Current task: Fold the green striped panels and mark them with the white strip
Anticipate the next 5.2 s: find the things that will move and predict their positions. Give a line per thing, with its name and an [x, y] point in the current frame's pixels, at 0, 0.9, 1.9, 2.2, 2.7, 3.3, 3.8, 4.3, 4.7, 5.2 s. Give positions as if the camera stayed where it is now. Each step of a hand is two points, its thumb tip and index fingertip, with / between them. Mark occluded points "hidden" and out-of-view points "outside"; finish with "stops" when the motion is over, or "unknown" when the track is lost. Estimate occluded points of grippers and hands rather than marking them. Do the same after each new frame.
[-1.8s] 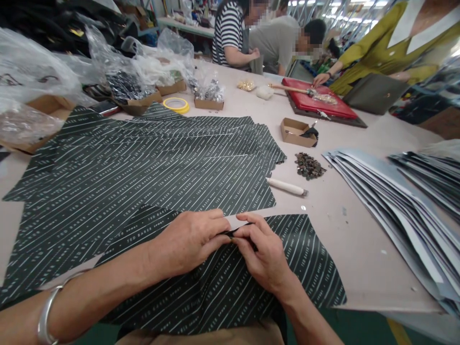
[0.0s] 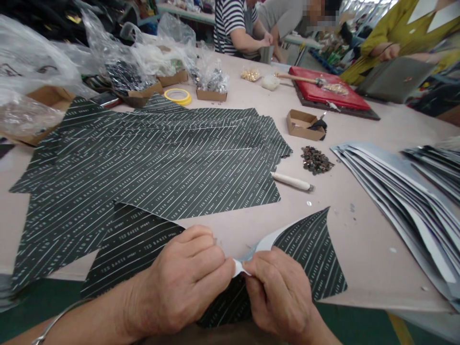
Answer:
green striped panel with white strip: [226, 287] [225, 285] [219, 237] [218, 237] [213, 237] [213, 237] [210, 240] [218, 238] stops
small silver washer: [309, 203] [309, 203] [309, 203] [309, 203] [309, 203] [309, 203] [307, 202] [254, 202] [220, 216] [221, 217]
left hand: [221, 269]/[230, 274] [223, 266]/[234, 276] [214, 236]/[225, 227] [213, 234]/[224, 224] [215, 233]/[224, 225] [208, 234]/[226, 225] [209, 233]/[227, 225] [213, 235]/[225, 226] stops
right hand: [252, 269]/[241, 277] [251, 264]/[238, 266] [237, 213]/[235, 221] [228, 215]/[231, 220] [229, 216]/[229, 218] [325, 197]/[320, 199] [312, 204]/[310, 209] [257, 201]/[256, 204] [229, 214]/[222, 216] [228, 214]/[223, 218]

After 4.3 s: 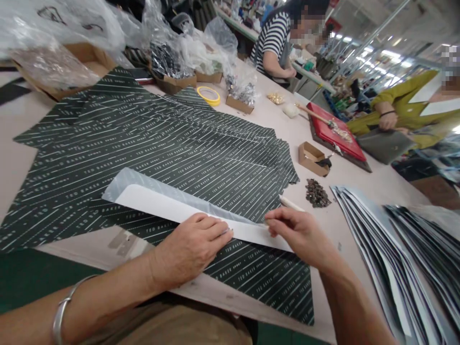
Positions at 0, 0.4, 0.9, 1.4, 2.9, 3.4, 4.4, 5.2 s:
green striped panel with white strip: [223, 247] [210, 243] [207, 244] [220, 248] [211, 235] [199, 248] [226, 266] outside
white-handled pressing tool: [290, 204] [290, 204] [290, 204] [290, 206] [259, 234] [217, 209] [293, 205] [302, 216]
small silver washer: [267, 221] [230, 226] [230, 227] [230, 229] [230, 229] [230, 229] [230, 229] hidden
left hand: [218, 243]/[232, 237] [221, 245]/[231, 236] [221, 246]/[231, 237] [220, 242]/[232, 233] [222, 242]/[231, 237] [218, 244]/[222, 244] [211, 231]/[223, 227] unknown
right hand: [270, 221]/[266, 223] [238, 226]/[231, 227] [236, 225]/[231, 228] [283, 204]/[281, 198] [244, 219]/[250, 248] [196, 194]/[220, 216] [279, 195]/[286, 205] outside

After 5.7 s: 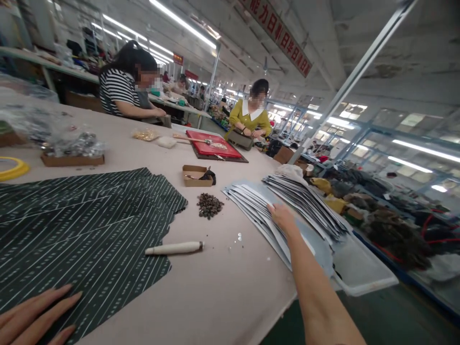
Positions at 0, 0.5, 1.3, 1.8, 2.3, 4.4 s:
green striped panel with white strip: [287, 218] [270, 216] stops
right hand: [268, 207]/[272, 204] [208, 218]/[213, 223] [221, 233]/[226, 234] [221, 260]/[229, 251] outside [98, 333]/[93, 336]

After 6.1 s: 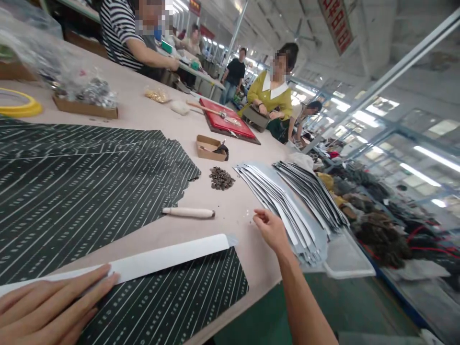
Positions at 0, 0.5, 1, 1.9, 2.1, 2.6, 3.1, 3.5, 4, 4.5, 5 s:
green striped panel with white strip: hidden hidden [77, 335] [101, 331] [103, 330] outside [99, 333] [109, 332] [114, 324] [118, 315] [109, 326]
white-handled pressing tool: [189, 212] [189, 212] [189, 212] [189, 212] [189, 212] [189, 211] [159, 250] [151, 252] [93, 268] outside [49, 298]
right hand: [255, 218]/[252, 213] [251, 212]/[246, 205] [248, 211]/[247, 206] [114, 275]/[106, 278] [117, 275]/[102, 283] [180, 215]/[184, 210] [174, 210]/[182, 241] [158, 218]/[171, 244] unknown

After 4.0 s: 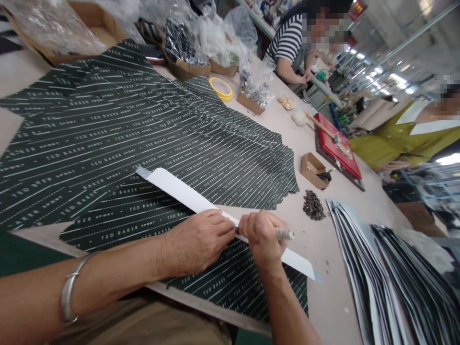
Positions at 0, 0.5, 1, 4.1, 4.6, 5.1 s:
green striped panel with white strip: [216, 254] [215, 249] [213, 252] outside stops
green striped panel with white strip: hidden hidden hidden [187, 118] [206, 179] [210, 278]
white-handled pressing tool: [258, 225] [239, 210] [260, 234] [407, 288] stops
left hand: [229, 244]/[231, 243] [226, 247]/[226, 243] [226, 245]/[224, 246] [182, 123]/[186, 141] [217, 132]/[203, 132] [247, 230]/[239, 233]

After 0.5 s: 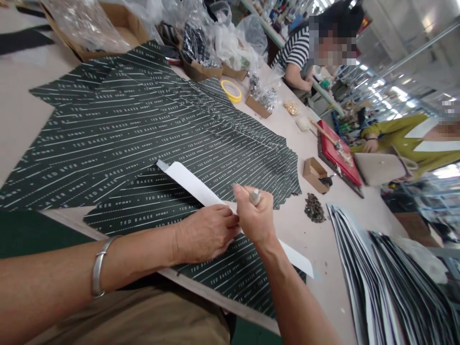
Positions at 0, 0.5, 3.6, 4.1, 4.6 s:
green striped panel with white strip: [219, 244] [218, 247] outside stops
green striped panel with white strip: hidden hidden [204, 117] [223, 174] [219, 267]
white-handled pressing tool: [252, 203] [269, 227] [402, 271] stops
left hand: [233, 241]/[232, 237] [233, 239]/[230, 240] [200, 122]/[200, 139] [240, 131]/[222, 131] [254, 225]/[246, 228]
right hand: [236, 187]/[249, 211] [276, 203]/[276, 230] [323, 227]/[318, 227] [371, 254]/[358, 252] [443, 325]/[448, 326]

